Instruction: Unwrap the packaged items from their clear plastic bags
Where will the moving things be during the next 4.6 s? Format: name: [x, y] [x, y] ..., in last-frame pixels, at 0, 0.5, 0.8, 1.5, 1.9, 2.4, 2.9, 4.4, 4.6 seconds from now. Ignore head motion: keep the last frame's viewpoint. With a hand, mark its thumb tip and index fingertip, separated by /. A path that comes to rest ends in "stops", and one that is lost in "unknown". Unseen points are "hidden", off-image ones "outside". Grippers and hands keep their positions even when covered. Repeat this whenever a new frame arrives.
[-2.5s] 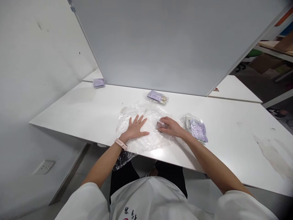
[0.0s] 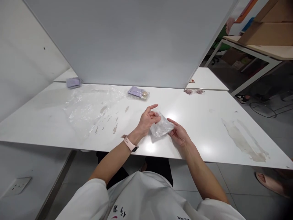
purple and silver foil pouches: [161, 127] [150, 125] [149, 124] [158, 127] [153, 127] [154, 127] [153, 127] [169, 112] [178, 113]
clear plastic sheet: [160, 125] [150, 125] [145, 125] [153, 126] [152, 125] [152, 124] [152, 123] [156, 144] [151, 139]
left hand: [163, 118]/[159, 106] [155, 146]/[162, 137] [115, 129]/[116, 121] [149, 134]/[151, 116] [137, 130]/[146, 129] [145, 124]/[151, 116] [143, 114]/[144, 116] [146, 134]/[147, 125] [137, 122]/[139, 124]
right hand: [168, 121]/[166, 118] [157, 118]/[154, 113] [173, 112]/[176, 117] [163, 130]/[160, 118] [168, 133]/[165, 135] [162, 126]/[157, 118] [164, 114]/[163, 116] [169, 116]/[167, 117] [178, 115]/[176, 116]

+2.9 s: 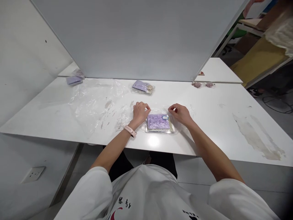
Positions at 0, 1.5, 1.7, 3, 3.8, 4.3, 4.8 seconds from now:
purple and silver foil pouches: [159, 122] [177, 107] [187, 108] [222, 94] [207, 68] [209, 73] hidden
clear plastic sheet: [157, 118] [159, 139] [155, 134] [79, 115] stops
left hand: [148, 109]/[149, 111] [151, 130]/[152, 120] [142, 117]/[144, 120] [203, 99]/[196, 85] [206, 74]/[200, 70] [210, 88]/[206, 81] [198, 126]/[195, 116]
right hand: [170, 110]/[169, 111] [177, 111]/[174, 113] [187, 111]/[183, 111] [222, 95]/[236, 95] [208, 70]/[209, 70] [219, 63]/[213, 67] [163, 93]/[162, 86]

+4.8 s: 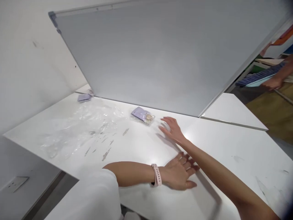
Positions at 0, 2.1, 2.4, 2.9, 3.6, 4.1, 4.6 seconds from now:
purple foil pouches with round snack: [142, 115] [151, 164] [137, 157] [143, 151] [142, 152] [140, 144] [140, 169]
clear plastic sheet: [144, 116] [149, 164] [145, 159] [149, 155] [148, 154] [147, 148] [147, 171]
left hand: [199, 186]/[198, 167] [105, 164]/[106, 170] [94, 145]/[107, 140] [128, 147]/[132, 146] [126, 146]/[126, 140] [125, 134]/[124, 136] [117, 166]/[120, 163]
right hand: [161, 127]/[160, 119] [199, 147]/[202, 151] [203, 161]/[207, 156] [158, 156]/[156, 156] [149, 160]/[152, 143] [150, 148]/[148, 137] [155, 188]/[156, 170]

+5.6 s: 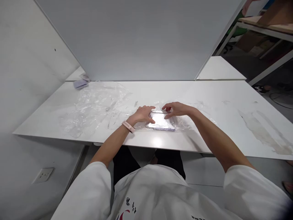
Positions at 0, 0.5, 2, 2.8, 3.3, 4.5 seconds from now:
purple foil pouches with round snack: [161, 121] [160, 133] [159, 123] [172, 105] [236, 93] [206, 63]
clear plastic sheet: [167, 119] [170, 116] [173, 126] stops
left hand: [155, 122]/[156, 109] [147, 130]/[152, 133] [151, 117]/[158, 114] [161, 99]/[164, 94] [226, 98]/[231, 89] [208, 73]/[211, 64]
right hand: [164, 118]/[163, 111] [171, 144]/[168, 140] [160, 130]/[151, 124] [173, 100]/[171, 102] [233, 89]/[226, 91] [206, 67]/[203, 70]

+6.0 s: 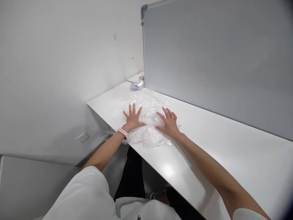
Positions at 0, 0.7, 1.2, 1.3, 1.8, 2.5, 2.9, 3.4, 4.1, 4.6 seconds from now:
clear plastic sheet: [142, 116] [169, 147] [232, 165] [217, 164] [192, 131] [123, 92] [139, 57] [140, 73] hidden hidden
clear plastic sheet: [140, 117] [170, 146] [227, 161] [214, 161] [191, 129] [124, 92] [139, 57] [140, 73] hidden hidden
clear plastic sheet: [153, 122] [167, 148] [241, 174] [224, 171] [195, 136] [120, 91] [137, 58] [140, 73] hidden hidden
flat wrapped purple packet: [135, 87] [135, 87] [135, 87] [135, 87] [135, 87] [135, 87] [135, 87] [136, 88] [176, 135] [206, 156]
gold packets in clear plastic: [140, 82] [140, 82] [140, 82] [140, 82] [140, 82] [140, 82] [140, 82] [141, 88] [182, 152] [217, 180]
small dark snack in clear plastic: hidden hidden hidden hidden hidden hidden hidden hidden [175, 125] [225, 156]
left hand: [146, 124]/[143, 109] [166, 139]/[172, 135] [248, 136]/[266, 138] [217, 135]/[228, 140] [192, 132]/[191, 128] [115, 97]/[113, 94] [129, 88]/[124, 85] [139, 91]/[132, 85] [176, 149]/[182, 128] [204, 165]/[205, 142]
right hand: [156, 124]/[158, 113] [175, 131]/[170, 129] [238, 186]/[210, 163] [237, 197]/[225, 186] [212, 146]/[183, 136] [117, 89]/[115, 90] [135, 67]/[136, 62] [136, 84]/[137, 83] [183, 128]/[183, 125] unknown

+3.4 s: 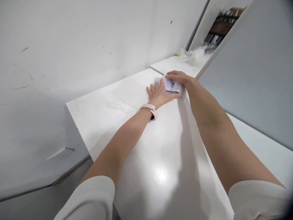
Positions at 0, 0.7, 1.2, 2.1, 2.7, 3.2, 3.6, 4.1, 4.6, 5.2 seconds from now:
flat wrapped purple packet: [168, 86] outside hidden hidden hidden hidden hidden hidden hidden hidden
left hand: [177, 95]/[162, 79] outside unknown
right hand: [166, 77]/[167, 75] outside unknown

